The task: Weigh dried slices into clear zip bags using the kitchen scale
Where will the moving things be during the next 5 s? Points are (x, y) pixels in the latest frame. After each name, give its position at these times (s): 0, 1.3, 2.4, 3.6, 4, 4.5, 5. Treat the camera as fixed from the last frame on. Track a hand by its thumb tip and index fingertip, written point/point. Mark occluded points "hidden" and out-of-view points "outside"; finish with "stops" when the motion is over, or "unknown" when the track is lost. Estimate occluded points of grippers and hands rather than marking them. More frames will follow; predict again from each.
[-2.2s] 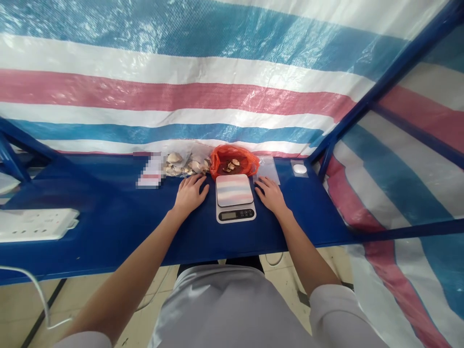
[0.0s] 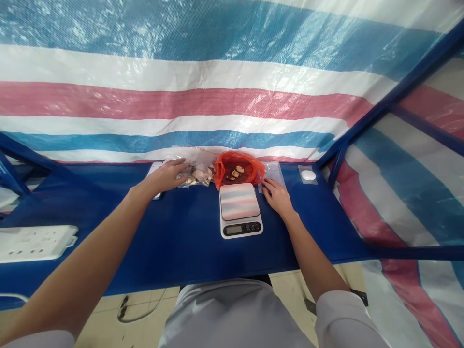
clear zip bag of dried slices: (181, 167) (216, 183) (220, 187) (222, 192) stops
left hand: (186, 177)/(191, 167) (217, 187)/(214, 179) (207, 187)/(204, 181) (228, 178)/(225, 182) (230, 181)/(227, 185) (224, 184)/(219, 188) (228, 182)/(224, 187)
right hand: (264, 188)/(260, 183) (246, 179)/(241, 168) (234, 182)/(232, 178) (228, 183)/(225, 181) (229, 184)/(226, 187) (235, 178)/(233, 183) (230, 182)/(228, 183)

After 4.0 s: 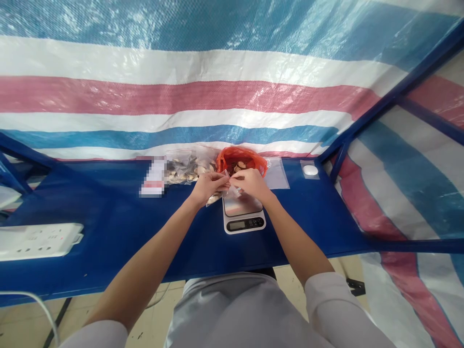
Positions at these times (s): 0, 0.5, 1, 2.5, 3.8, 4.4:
clear zip bag of dried slices: (223, 189) (225, 187) (223, 189) (230, 169) (234, 154) (229, 155)
left hand: (232, 177)/(229, 181) (226, 180)/(221, 184) (231, 178)/(226, 183) (223, 179)/(221, 174) (227, 156)/(223, 150) (223, 148)/(222, 144)
right hand: (231, 180)/(228, 183) (237, 175)/(235, 179) (232, 178)/(230, 179) (248, 161)/(246, 160) (250, 153)/(246, 152) (242, 160)/(239, 163)

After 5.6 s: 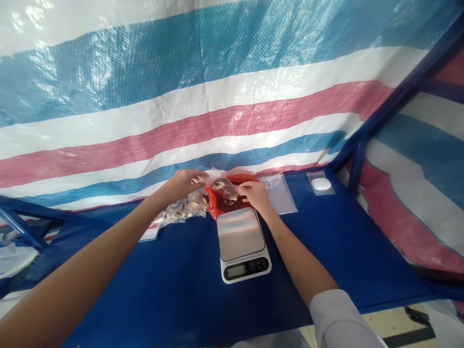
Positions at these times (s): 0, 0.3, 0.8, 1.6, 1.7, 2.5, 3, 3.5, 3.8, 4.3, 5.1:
clear zip bag of dried slices: (221, 185) (219, 184) (219, 182) (218, 183) (219, 183) (221, 180) (220, 182) (224, 184) (227, 195) (227, 198) (250, 206)
left hand: (208, 183)/(209, 179) (203, 179)/(206, 177) (206, 177)/(207, 180) (203, 179)/(205, 182) (205, 178)/(208, 181) (207, 172)/(208, 174) (206, 174)/(203, 178) (210, 178)/(209, 183) (210, 189)/(209, 191) (214, 207)/(209, 196) (250, 202)/(247, 199)
right hand: (239, 187)/(236, 189) (234, 189)/(236, 187) (234, 188)/(235, 185) (236, 182)/(237, 182) (237, 182)/(238, 180) (234, 184)/(237, 185) (233, 187)/(235, 188) (235, 194)/(236, 192) (242, 195)/(244, 194) (244, 196)/(245, 196) (265, 198)/(263, 190)

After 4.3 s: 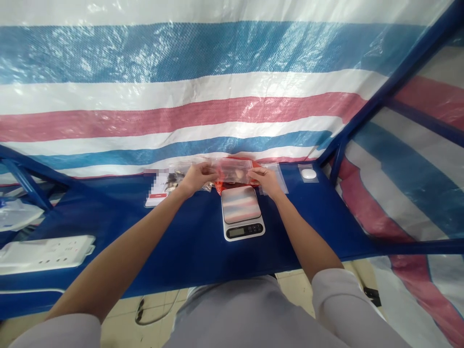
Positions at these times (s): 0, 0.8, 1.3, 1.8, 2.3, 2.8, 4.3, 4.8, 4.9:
clear zip bag of dried slices: (233, 172) (252, 176) (267, 186) (277, 180) (272, 179) stops
left hand: (223, 177)/(217, 171) (254, 173)/(250, 174) (269, 177)/(262, 177) (278, 188)/(280, 186) (278, 200)/(276, 193) (280, 200)/(276, 190) (227, 202)/(226, 193) (217, 211)/(214, 198) (217, 212)/(214, 198)
right hand: (247, 173)/(246, 174) (266, 171)/(263, 168) (278, 171)/(275, 172) (283, 161)/(282, 162) (274, 163)/(272, 162) (270, 178)/(266, 174) (263, 201)/(261, 194) (262, 205)/(259, 195) (262, 205)/(259, 195)

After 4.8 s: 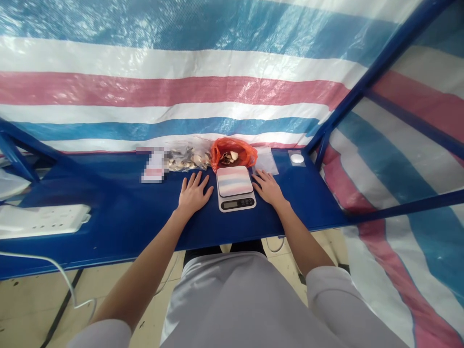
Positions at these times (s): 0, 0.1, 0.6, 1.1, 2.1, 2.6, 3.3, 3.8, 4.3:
left hand: (211, 187)/(208, 176) (211, 187)/(209, 176) (212, 187)/(208, 176) (208, 182)/(208, 174) (198, 162)/(207, 160) (199, 161)/(204, 160) (201, 161)/(205, 161) (200, 157)/(203, 156) (193, 154)/(200, 154)
right hand: (253, 183)/(251, 175) (253, 183)/(251, 175) (253, 183)/(251, 175) (258, 177)/(253, 172) (254, 174)/(252, 169) unknown

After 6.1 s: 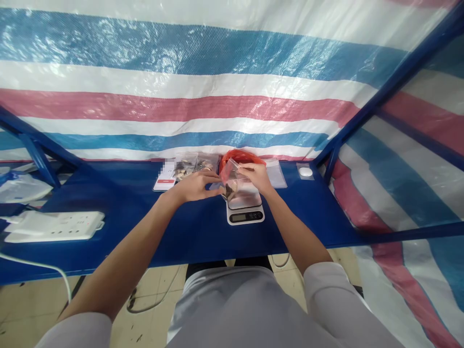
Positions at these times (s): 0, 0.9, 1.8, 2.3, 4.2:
clear zip bag of dried slices: (230, 180) (225, 187) (224, 187) (224, 188) (228, 176)
left hand: (223, 191)/(224, 184) (229, 169)/(227, 176) (231, 173)/(229, 178) (232, 176)/(227, 179) (224, 188)/(226, 172)
right hand: (237, 169)/(236, 168) (228, 177)/(227, 176) (232, 176)/(229, 180) (234, 174)/(233, 176) (238, 165)/(236, 169)

